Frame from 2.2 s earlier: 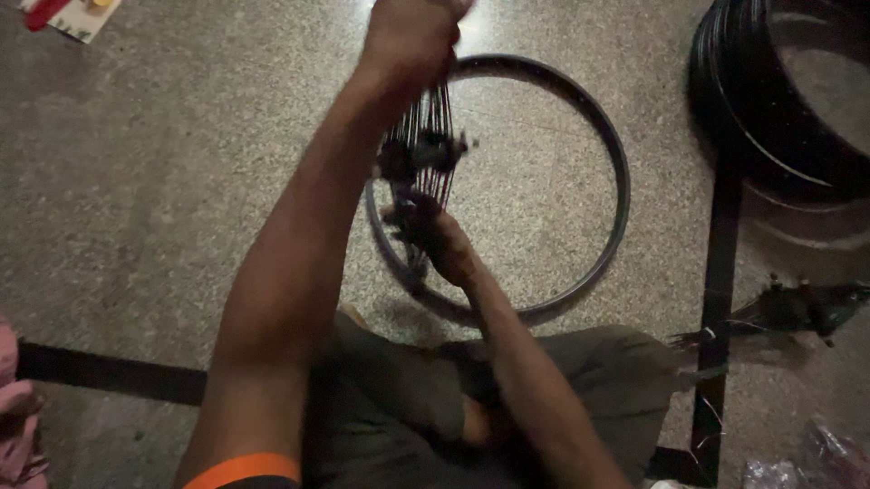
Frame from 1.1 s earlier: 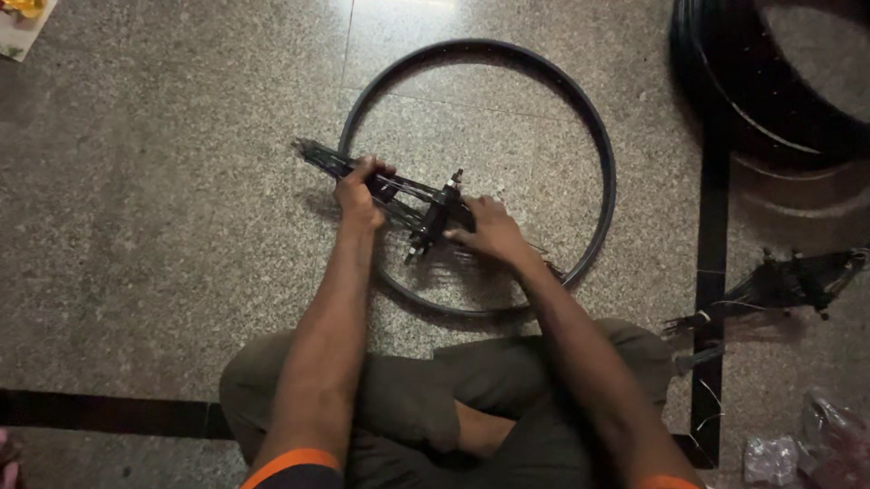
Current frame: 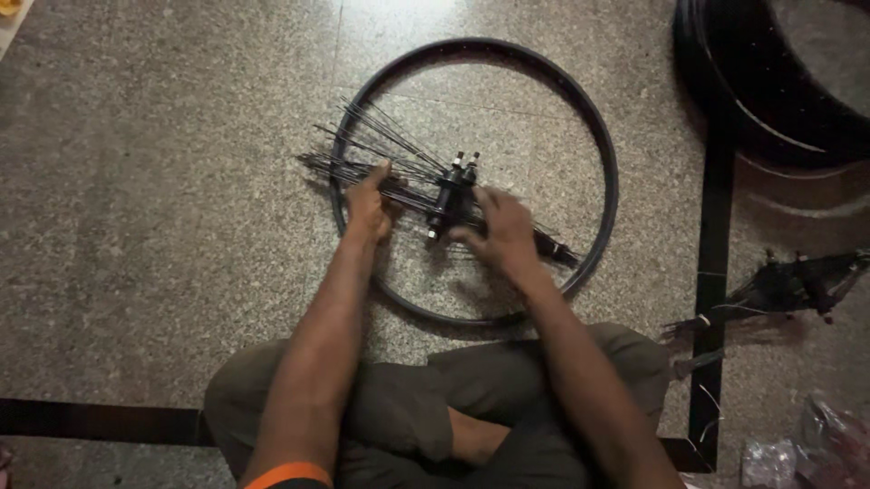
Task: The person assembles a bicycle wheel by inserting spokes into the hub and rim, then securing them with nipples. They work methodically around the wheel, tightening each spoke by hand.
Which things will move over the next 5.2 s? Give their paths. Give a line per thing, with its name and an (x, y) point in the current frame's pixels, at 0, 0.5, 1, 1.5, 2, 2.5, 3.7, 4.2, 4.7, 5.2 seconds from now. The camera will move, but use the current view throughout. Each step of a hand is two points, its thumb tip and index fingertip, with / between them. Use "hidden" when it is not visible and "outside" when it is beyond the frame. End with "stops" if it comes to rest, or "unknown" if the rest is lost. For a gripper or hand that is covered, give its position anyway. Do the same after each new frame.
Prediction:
slim black hub with spokes: (462, 193) (465, 188) (472, 194) (471, 199) (456, 213) (462, 210) (457, 212) (453, 213) (468, 206) (488, 179)
thick black hub with spokes: (444, 200) (443, 194) (461, 200) (456, 204) (441, 227) (442, 216) (265, 192) (137, 238) (154, 240) (154, 240)
left hand: (388, 159)/(393, 166) (398, 198)/(423, 161) (420, 204)/(441, 157) (412, 196)/(418, 176) (385, 227)/(391, 205) (498, 227)/(501, 219) (318, 209)/(324, 195) (200, 196)/(160, 192) (429, 245)/(425, 204) (327, 227)/(336, 227)
right hand: (464, 227)/(478, 187) (475, 231)/(478, 192) (499, 232)/(500, 185) (514, 238)/(515, 206) (505, 253)/(498, 221) (510, 249)/(509, 232) (556, 243)/(549, 218) (546, 245)/(543, 220) (534, 240)/(535, 212) (544, 224)/(551, 200)

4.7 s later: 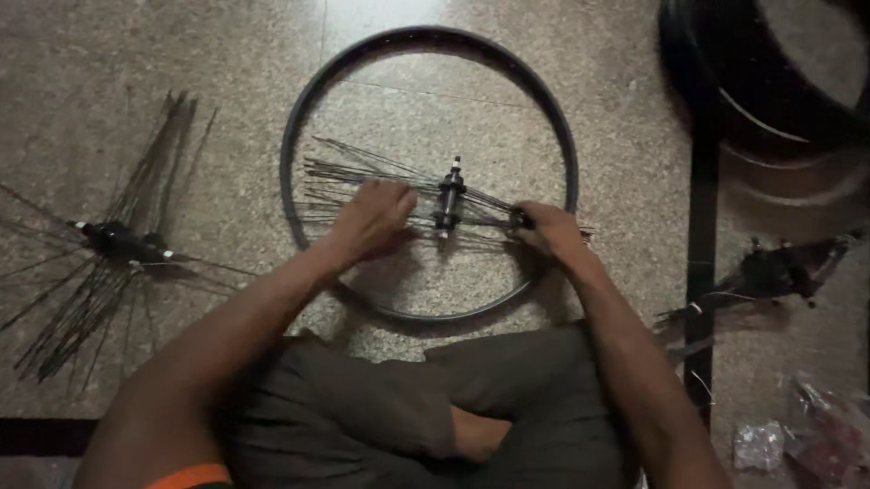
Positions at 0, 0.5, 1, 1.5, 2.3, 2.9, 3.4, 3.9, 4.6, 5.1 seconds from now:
black bicycle rim: (428, 175) (428, 175) (428, 175) (428, 175) (428, 175) (428, 175) (428, 175) (430, 180) (444, 164) (432, 146)
slim black hub with spokes: (450, 200) (468, 172) (462, 172) (469, 167) (466, 165) (465, 159) (457, 168) (466, 159) (453, 201) (453, 197)
left hand: (411, 240)/(406, 200) (306, 226)/(317, 226) (182, 309)/(183, 271) (355, 179)/(371, 135) (515, 202)/(519, 203) (525, 260)/(534, 243) (425, 325)/(422, 320) (302, 203)/(283, 193) (310, 166)/(296, 155) (290, 115)/(273, 100)
right hand: (517, 232)/(518, 204) (526, 216)/(533, 192) (499, 244)/(496, 224) (552, 258)/(543, 239) (597, 273)/(597, 269) (647, 269)/(653, 259) (498, 228)/(514, 199) (504, 220)/(515, 190) (519, 228)/(513, 201) (530, 224)/(519, 194)

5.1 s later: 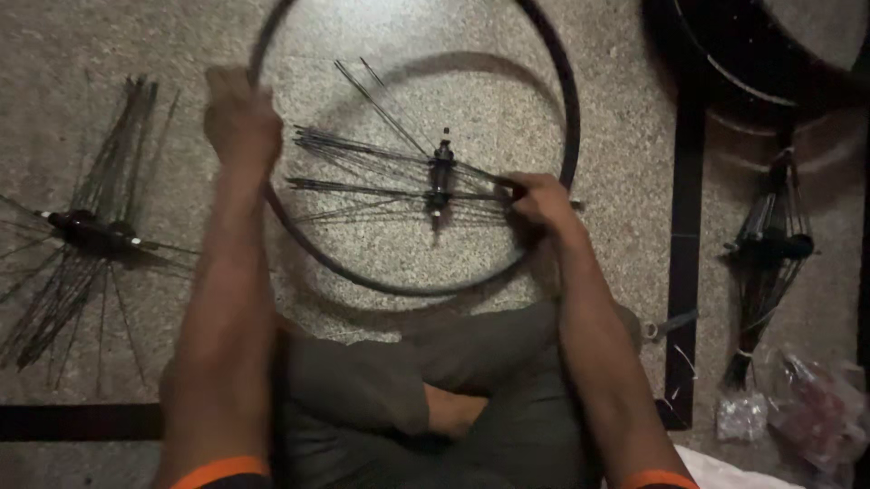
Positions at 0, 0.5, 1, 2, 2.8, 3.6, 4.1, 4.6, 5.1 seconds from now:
black bicycle rim: (413, 125) (472, 153) (578, 203) (518, 91) (419, 62) (401, 60) (378, 76) (415, 152) (425, 163)
slim black hub with spokes: (440, 179) (438, 156) (439, 149) (442, 136) (446, 120) (446, 117) (449, 131) (451, 182) (515, 160)
right hand: (519, 206)/(508, 175) (506, 196)/(500, 165) (480, 195)/(492, 175) (483, 200)/(496, 165) (482, 191)/(500, 159) (482, 190)/(501, 157) (492, 199)/(504, 165) (529, 224)/(520, 187) (642, 194)/(610, 153)

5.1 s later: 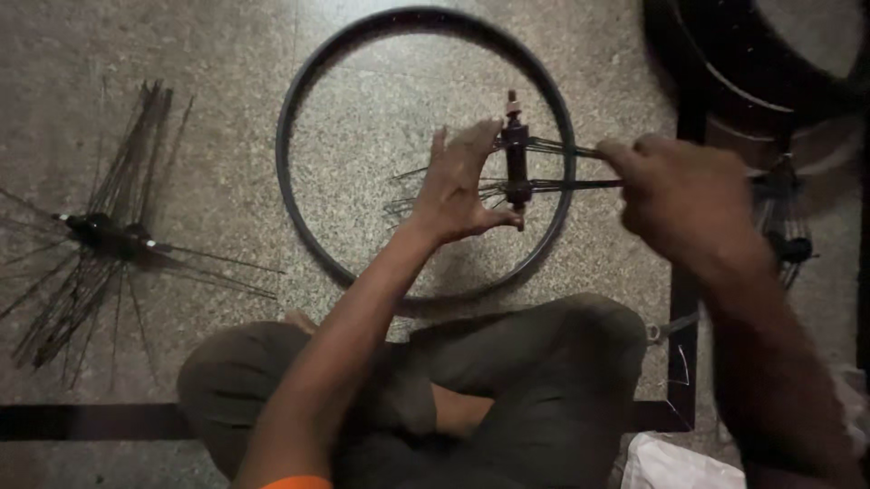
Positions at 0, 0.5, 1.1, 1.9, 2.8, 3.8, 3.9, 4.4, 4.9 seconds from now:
slim black hub with spokes: (515, 160) (553, 179) (490, 185) (434, 166) (434, 172) (414, 158) (415, 157) (404, 154) (406, 152)
left hand: (517, 227)/(493, 123) (552, 211)/(510, 144) (428, 229)/(426, 201) (391, 206)/(387, 194) (386, 208)/(383, 194) (378, 167)/(383, 156) (380, 165)/(382, 164) (394, 197)/(390, 189) (398, 199)/(400, 189)
right hand: (636, 192)/(605, 154) (731, 200)/(690, 158) (576, 224)/(566, 195) (460, 163)/(461, 160) (452, 175)/(457, 172) (435, 230)/(433, 211) (436, 230)/(433, 210) (418, 227)/(415, 213) (431, 213)/(428, 212)

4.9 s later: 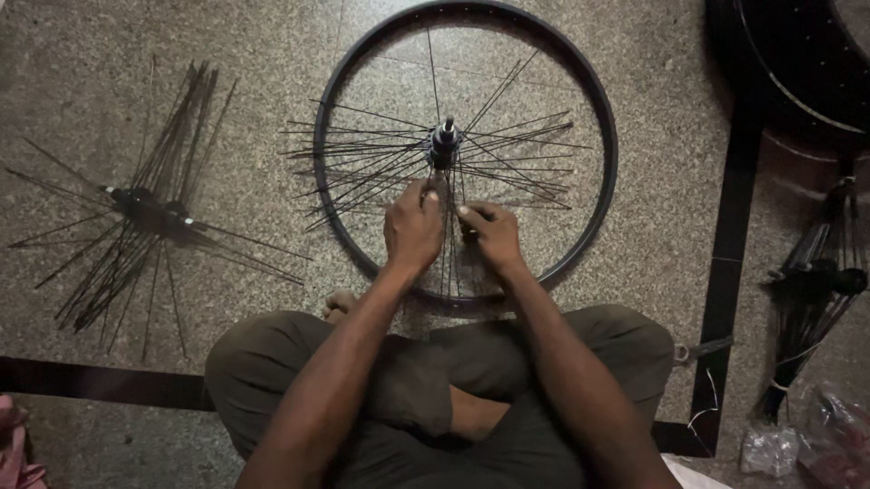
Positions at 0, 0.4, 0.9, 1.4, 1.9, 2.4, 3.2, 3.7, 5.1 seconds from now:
black bicycle rim: (465, 153) (465, 153) (465, 153) (465, 153) (465, 153) (465, 153) (480, 153) (454, 151) (433, 154)
left hand: (433, 193)/(435, 183) (455, 202)/(436, 190) (462, 203)/(453, 200) (440, 192)/(431, 196) (447, 212)/(438, 213) (457, 217)/(459, 223) (433, 290)/(423, 277) (441, 301)/(433, 291) (445, 299)/(462, 284)
right hand: (463, 209)/(460, 208) (454, 223)/(457, 208) (469, 227)/(461, 219) (467, 217)/(462, 212) (465, 216)/(464, 217) (463, 239)/(461, 233) (464, 228)/(468, 226) (468, 213)/(472, 211) (469, 210)/(471, 206)

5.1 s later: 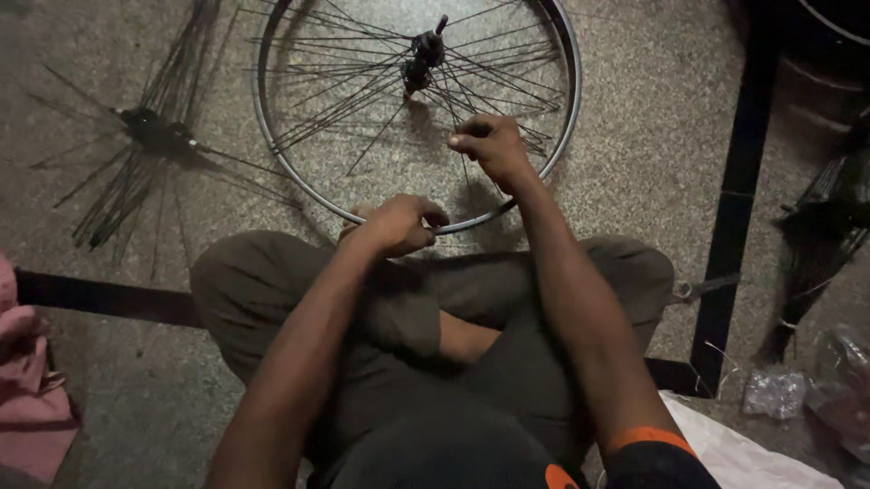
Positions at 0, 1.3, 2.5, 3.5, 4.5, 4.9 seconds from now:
black bicycle rim: (416, 84) (411, 82) (404, 86) (394, 82) stops
slim black hub with spokes: (423, 60) (419, 58) (422, 71) (404, 67) (402, 85) (400, 85)
left hand: (426, 236)/(445, 222) (480, 196)/(479, 207) (470, 210)/(460, 220) (453, 215)/(440, 217) (440, 210)/(427, 211) (440, 197)/(424, 202)
right hand: (452, 144)/(456, 140) (454, 145)/(457, 138) (460, 156)/(463, 146) (454, 157)/(442, 160) (469, 188)/(471, 171) (834, 304)/(868, 296)

